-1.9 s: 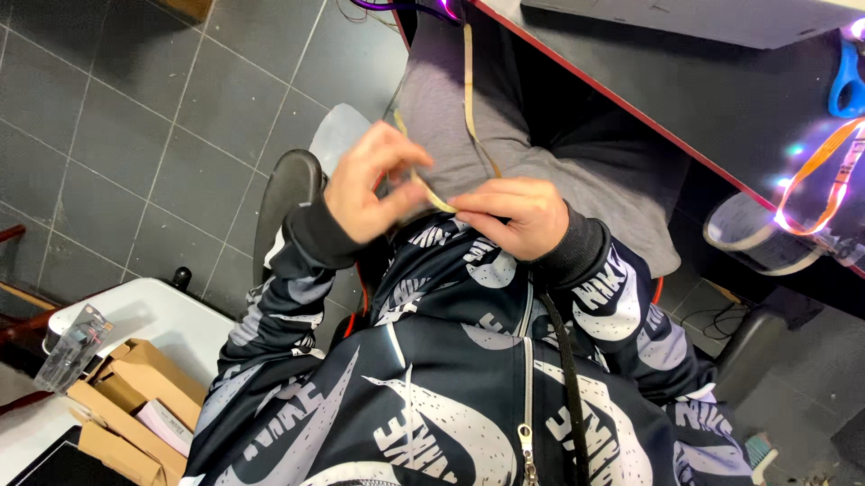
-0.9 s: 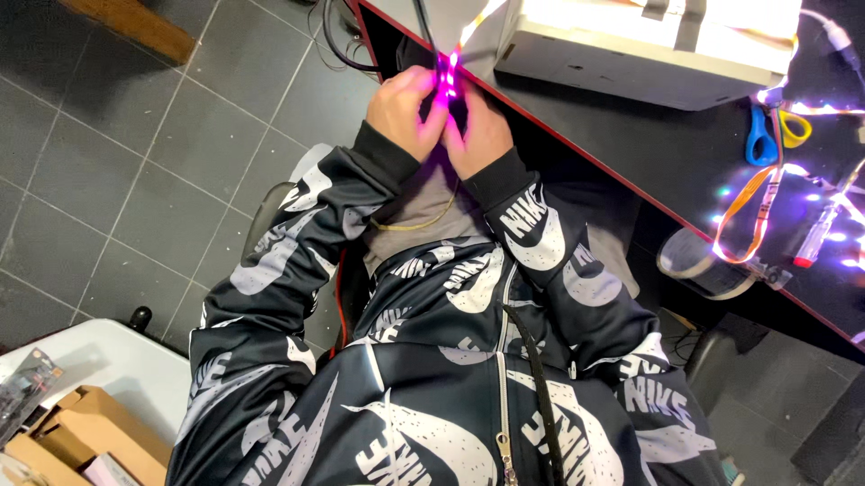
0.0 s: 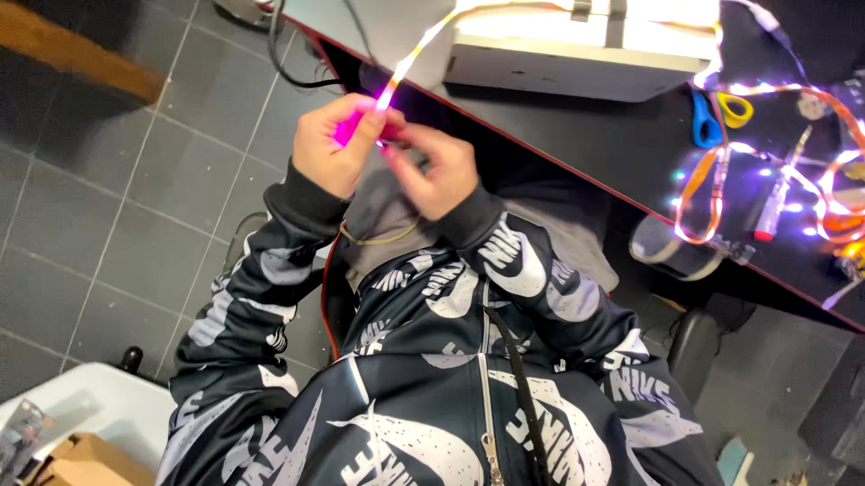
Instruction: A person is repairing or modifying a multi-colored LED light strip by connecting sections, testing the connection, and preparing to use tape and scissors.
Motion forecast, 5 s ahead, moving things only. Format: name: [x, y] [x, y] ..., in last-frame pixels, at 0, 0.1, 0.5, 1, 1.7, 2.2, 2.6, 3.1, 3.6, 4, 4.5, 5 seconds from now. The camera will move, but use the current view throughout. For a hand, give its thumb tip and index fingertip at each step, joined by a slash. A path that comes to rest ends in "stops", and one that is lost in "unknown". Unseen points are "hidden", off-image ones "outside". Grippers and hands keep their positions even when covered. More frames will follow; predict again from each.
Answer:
multi-colored LED light strip: [387, 97] [381, 94] [385, 97] [380, 96] [375, 108] [334, 132] [340, 144] [329, 136] [332, 134] [308, 146] [283, 129] [333, 159]
left hand: [386, 109]/[399, 115] [380, 107]/[394, 112] [378, 113]/[383, 97] [368, 107]/[372, 111] [337, 143]/[345, 144] [237, 197]/[241, 194] [246, 199]/[248, 199] [229, 207]/[229, 209] [94, 244]/[92, 251] [21, 287]/[10, 301] [167, 239]/[179, 234] [224, 235]/[228, 238]
right hand: [382, 147]/[384, 132] [399, 132]/[394, 125] [399, 78]/[377, 81] [408, 73]/[384, 74] [419, 66]/[397, 70] [405, 73]/[387, 76] [340, 129]/[326, 110] [338, 125]/[339, 142] [379, 103]/[378, 124] [368, 107]/[361, 116] [286, 222]/[266, 213] [254, 231]/[252, 239]

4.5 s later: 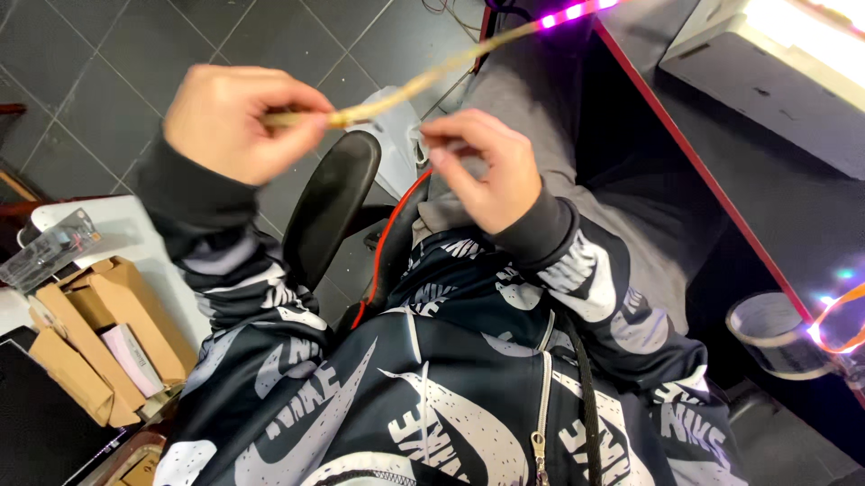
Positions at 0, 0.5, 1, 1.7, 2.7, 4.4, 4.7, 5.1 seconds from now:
multi-colored LED light strip: [484, 49] [529, 108] [477, 128] [482, 107] [484, 137] [505, 175] [525, 167] [605, 143]
left hand: [317, 113]/[329, 112] [378, 138]/[382, 142] [312, 122]/[309, 119] [347, 104]/[342, 103] [396, 136]/[400, 125] [174, 11]/[174, 1] [364, 78]/[368, 62] [489, 183]/[507, 168]
right hand: [437, 150]/[422, 131] [407, 147]/[403, 154] [453, 123]/[450, 127] [508, 112]/[510, 110] [460, 129]/[461, 127] [528, 198]/[528, 190] [526, 175]/[526, 167] [498, 186]/[495, 183]

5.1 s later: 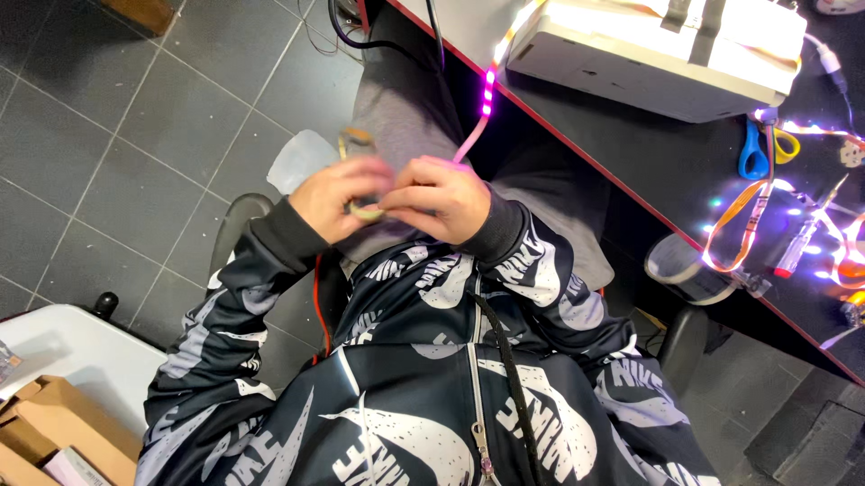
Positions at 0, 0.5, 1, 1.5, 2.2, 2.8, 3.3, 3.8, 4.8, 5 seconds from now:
multi-colored LED light strip: [469, 142] [410, 119] [442, 145] [456, 143] [429, 136] [434, 131] [440, 112] [442, 108] [438, 107] [438, 90]
left hand: [387, 206]/[398, 188] [362, 236]/[353, 241] [358, 214]/[339, 222] [364, 205]/[360, 204] [368, 189]/[374, 189] [403, 166]/[406, 158] [389, 160]/[394, 160] [388, 160]/[391, 160] [371, 148]/[373, 152] [364, 146]/[368, 149]
right hand: [386, 209]/[383, 207] [445, 145]/[462, 104] [455, 113]/[428, 128] [468, 106]/[450, 110] [444, 122]/[427, 119] [433, 132]/[427, 126] [476, 78]/[466, 76] [494, 70]/[476, 66] [501, 80]/[498, 81] [518, 80]/[510, 75]

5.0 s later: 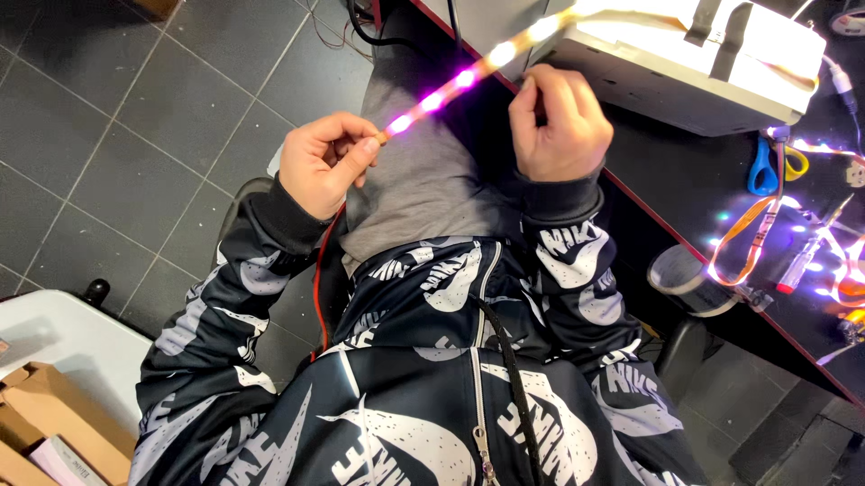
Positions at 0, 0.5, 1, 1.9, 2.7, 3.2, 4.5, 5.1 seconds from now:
multi-colored LED light strip: [453, 88] [446, 99] [441, 113] [437, 114] [439, 110] [440, 115] [444, 113] [461, 120]
left hand: [375, 142]/[379, 144] [386, 143]/[390, 141] [396, 152]/[401, 148] [402, 148]/[408, 144] [393, 149]/[400, 145] [397, 151]/[401, 146] [398, 151]/[403, 151] [413, 145]/[419, 148]
right hand: [536, 82]/[527, 76] [464, 134]/[478, 99] [434, 121]/[429, 112] [420, 122]/[413, 138] [417, 125]/[416, 125] [419, 125]/[411, 139] [429, 130]/[416, 139] [443, 129]/[434, 138]

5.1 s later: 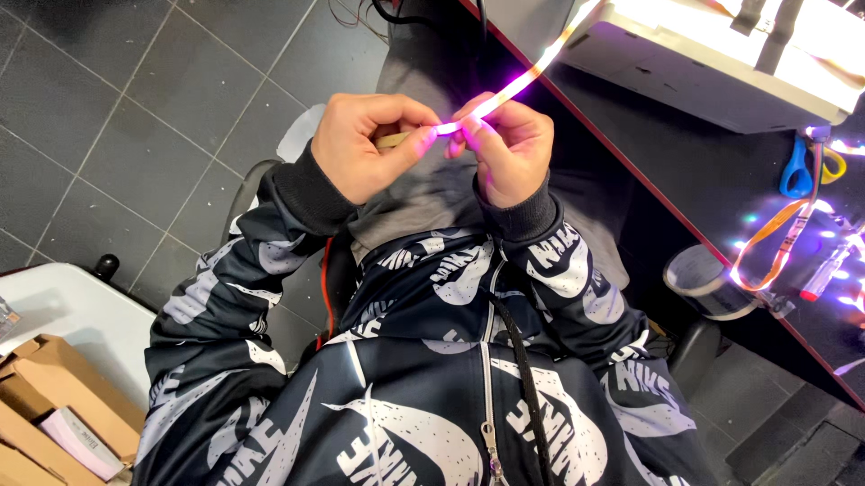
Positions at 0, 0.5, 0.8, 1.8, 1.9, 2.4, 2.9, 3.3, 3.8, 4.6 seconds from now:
left hand: [432, 133]/[438, 137] [429, 138]/[438, 141] [425, 132]/[430, 135] [421, 135]/[428, 136] [421, 133]/[428, 135] [424, 134]/[431, 136] [419, 132]/[425, 134] [435, 146]/[448, 143] [418, 157]/[432, 152] [420, 154]/[427, 152]
right hand: [465, 117]/[455, 126] [462, 120]/[457, 128] [473, 115]/[464, 107] [517, 84]/[505, 84] [518, 85]/[505, 89] [518, 90]/[506, 93] [527, 72]/[504, 63] [463, 124]/[454, 114] [463, 134]/[455, 131] [449, 141]/[446, 139]

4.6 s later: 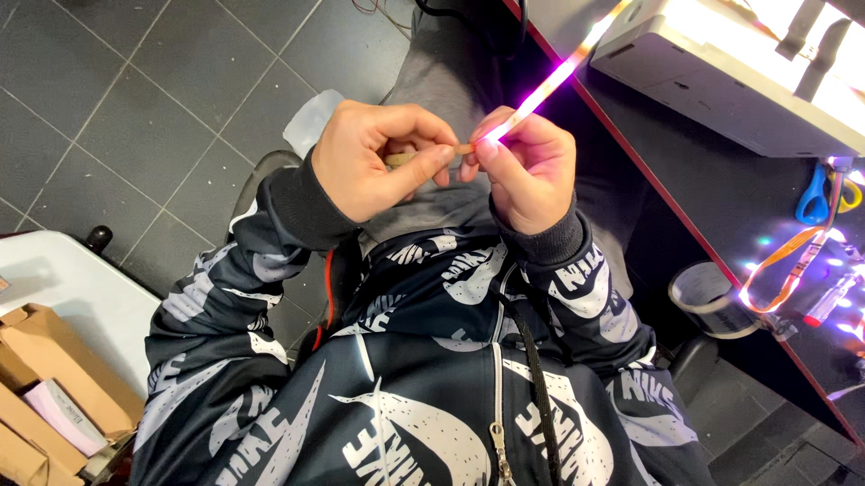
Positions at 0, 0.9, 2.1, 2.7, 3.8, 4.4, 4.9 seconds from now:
multi-colored LED light strip: [511, 123] [507, 113] [499, 73] [499, 75] [495, 70] [506, 80] [504, 83]
left hand: [453, 153]/[461, 151] [436, 148]/[440, 151] [418, 115]/[421, 126] [419, 112]/[418, 123] [418, 107]/[418, 112] [423, 116]/[426, 121] [431, 124]/[430, 121]
right hand: [480, 142]/[476, 139] [486, 127]/[490, 103] [502, 80]/[492, 66] [503, 84]/[491, 66] [531, 72]/[509, 49] [514, 74]/[515, 65] [520, 74]/[521, 66]

